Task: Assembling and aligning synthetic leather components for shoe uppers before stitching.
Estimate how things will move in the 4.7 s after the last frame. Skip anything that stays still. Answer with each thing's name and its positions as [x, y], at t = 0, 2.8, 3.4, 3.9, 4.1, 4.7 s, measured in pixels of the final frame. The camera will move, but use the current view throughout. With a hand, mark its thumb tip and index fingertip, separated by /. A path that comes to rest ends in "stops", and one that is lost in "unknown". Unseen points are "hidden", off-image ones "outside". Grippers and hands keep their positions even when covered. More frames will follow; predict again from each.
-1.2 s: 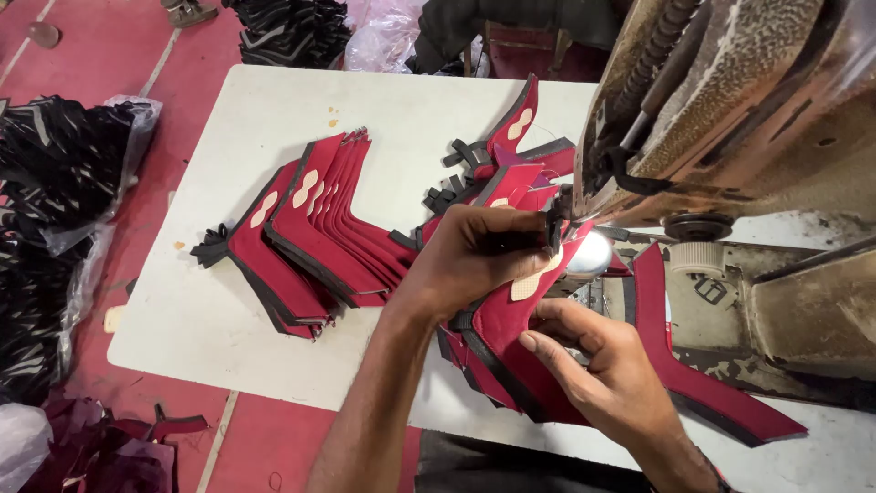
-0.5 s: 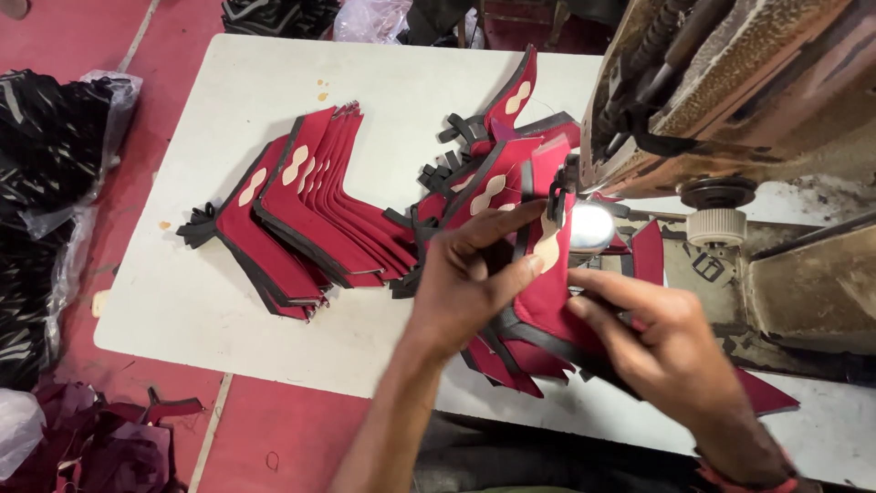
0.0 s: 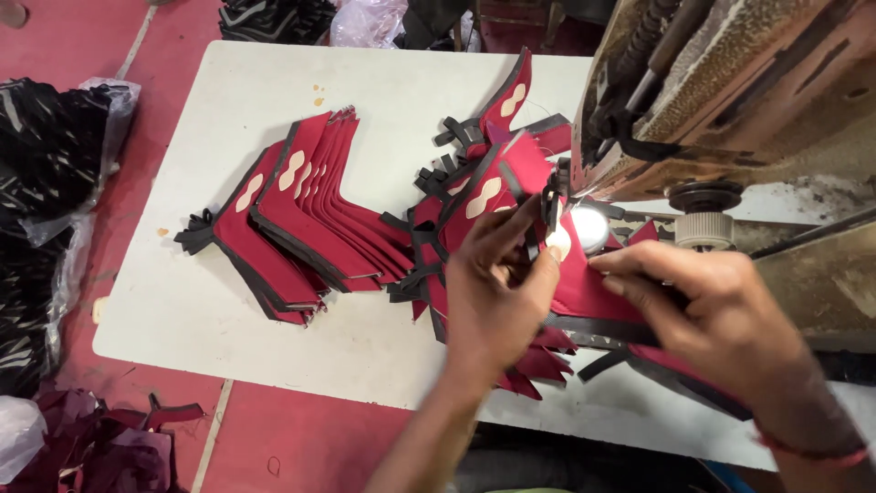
red shoe upper with black trim and cream patch: [572, 281] [537, 254] [512, 267] [532, 231] [533, 226] [526, 239]
left hand: [554, 254]/[548, 201] [527, 240]/[544, 215] [511, 248]/[509, 242] [529, 265]/[512, 231] [538, 261]/[519, 239] [515, 229]/[544, 174]
right hand: [619, 299]/[600, 270] [792, 299]/[786, 241] [498, 320]/[514, 288] [580, 310]/[565, 267] [591, 296]/[579, 262] [518, 292]/[517, 267]

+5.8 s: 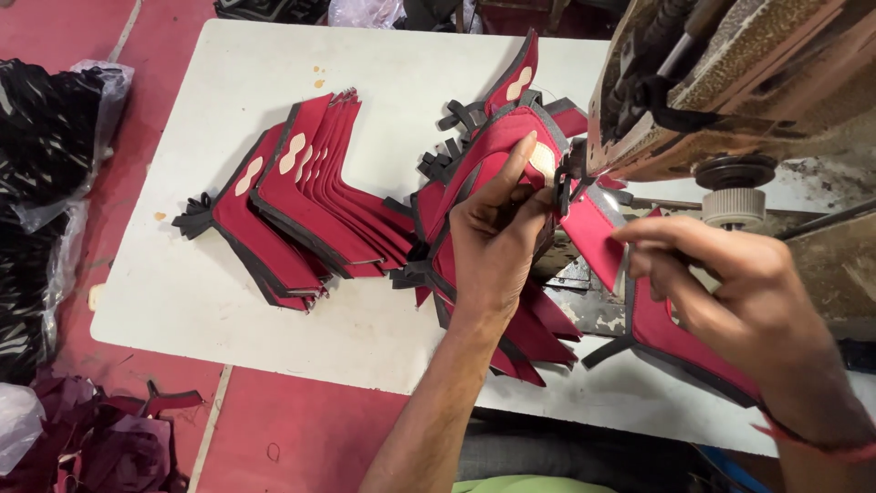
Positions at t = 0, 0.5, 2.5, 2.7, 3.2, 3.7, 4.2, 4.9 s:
red shoe upper with black trim and cream patch: [545, 175] [616, 213] [609, 236] [511, 193] [501, 211] stops
red shoe upper with black trim and cream patch: [279, 192] [279, 192] [279, 192] [279, 192] [279, 192] [310, 184] [321, 196] [593, 286]
left hand: [551, 204]/[531, 140] [549, 105]/[563, 162] [596, 198]/[594, 175] [491, 144]/[498, 129] [420, 157]/[416, 148] [321, 168]/[290, 132] [321, 170]/[252, 88] [572, 243]/[563, 208]
right hand: [644, 274]/[621, 236] [778, 269]/[780, 230] unknown

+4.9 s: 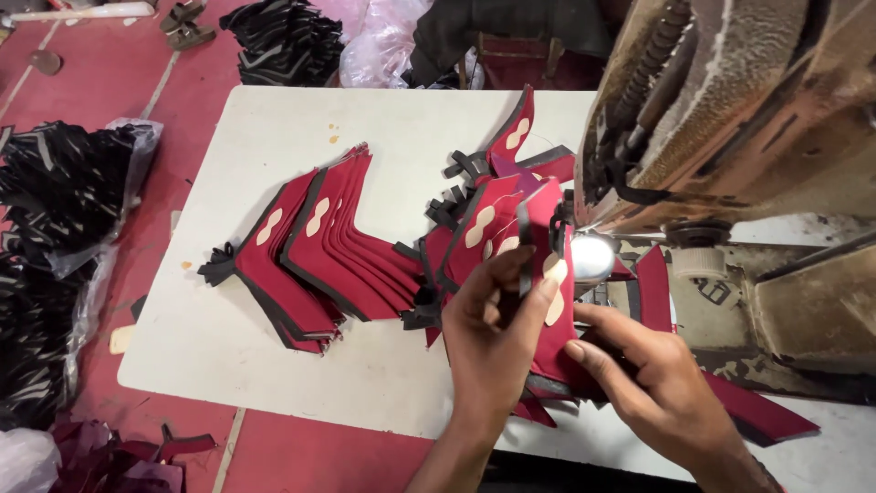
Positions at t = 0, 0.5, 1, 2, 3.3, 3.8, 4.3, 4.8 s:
red shoe upper with black trim and cream patch: [550, 336] [539, 306] [498, 312] [530, 305] [494, 281] [509, 290] [557, 266] [474, 292]
left hand: [546, 291]/[538, 258] [541, 265]/[544, 231] [534, 268]/[541, 234] [548, 285]/[539, 245] [533, 258]/[516, 199] [537, 256]/[522, 190] [519, 237]/[543, 211] [510, 274]/[512, 263]
right hand: [577, 355]/[562, 324] [552, 353]/[535, 325] [524, 346]/[514, 325] [633, 311]/[598, 277] [654, 275]/[607, 248] unknown

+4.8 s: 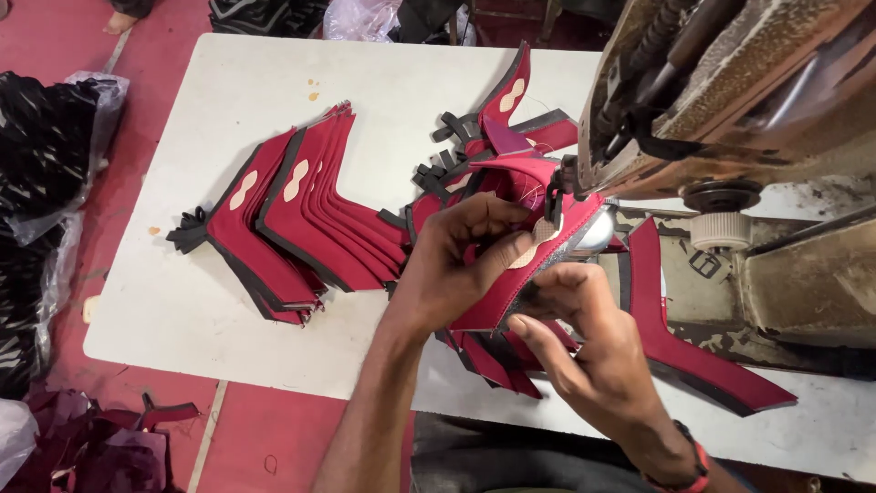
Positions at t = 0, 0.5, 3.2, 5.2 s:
red shoe upper with black trim and cream patch: [534, 253] [540, 224] [601, 227] [491, 233]
left hand: [526, 244]/[528, 231] [540, 260]/[530, 241] [589, 89]/[541, 185] [510, 160]/[508, 144]
right hand: [516, 326]/[539, 288] [573, 319]/[571, 272] [654, 267]/[658, 204] unknown

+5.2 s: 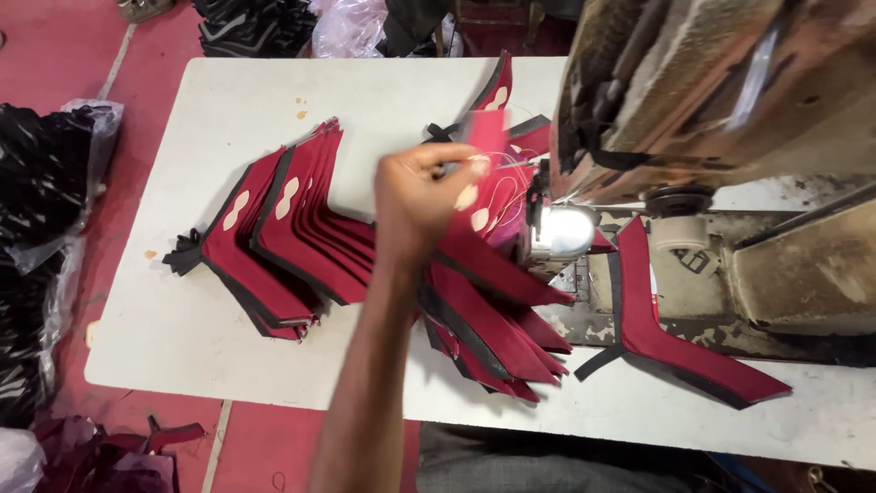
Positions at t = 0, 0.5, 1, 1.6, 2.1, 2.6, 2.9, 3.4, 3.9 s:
red shoe upper with black trim and cream patch: [465, 244] [439, 229] stops
red shoe upper with black trim and cream patch: [275, 234] [275, 234] [285, 211] [485, 325] [504, 316] [469, 302] [462, 294] [465, 293] [519, 275]
left hand: [482, 172]/[479, 157] [383, 166]/[363, 157] [306, 191]/[269, 165] [522, 306]/[488, 266] [511, 249]/[516, 217] [508, 233]/[514, 198] [487, 259]/[508, 202] [479, 262]/[499, 204] [511, 256]/[496, 197]

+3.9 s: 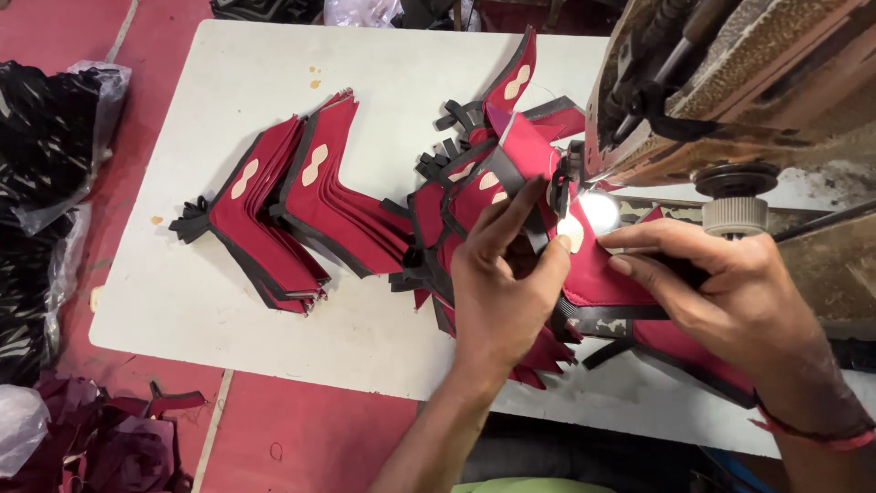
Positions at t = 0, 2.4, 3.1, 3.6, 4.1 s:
red shoe upper with black trim and cream patch: [582, 267] [592, 229] [551, 256] [544, 240] [561, 214]
left hand: [562, 246]/[549, 181] [524, 154]/[528, 63] [534, 248]/[542, 228] [528, 252]/[536, 234] [563, 255]/[547, 228]

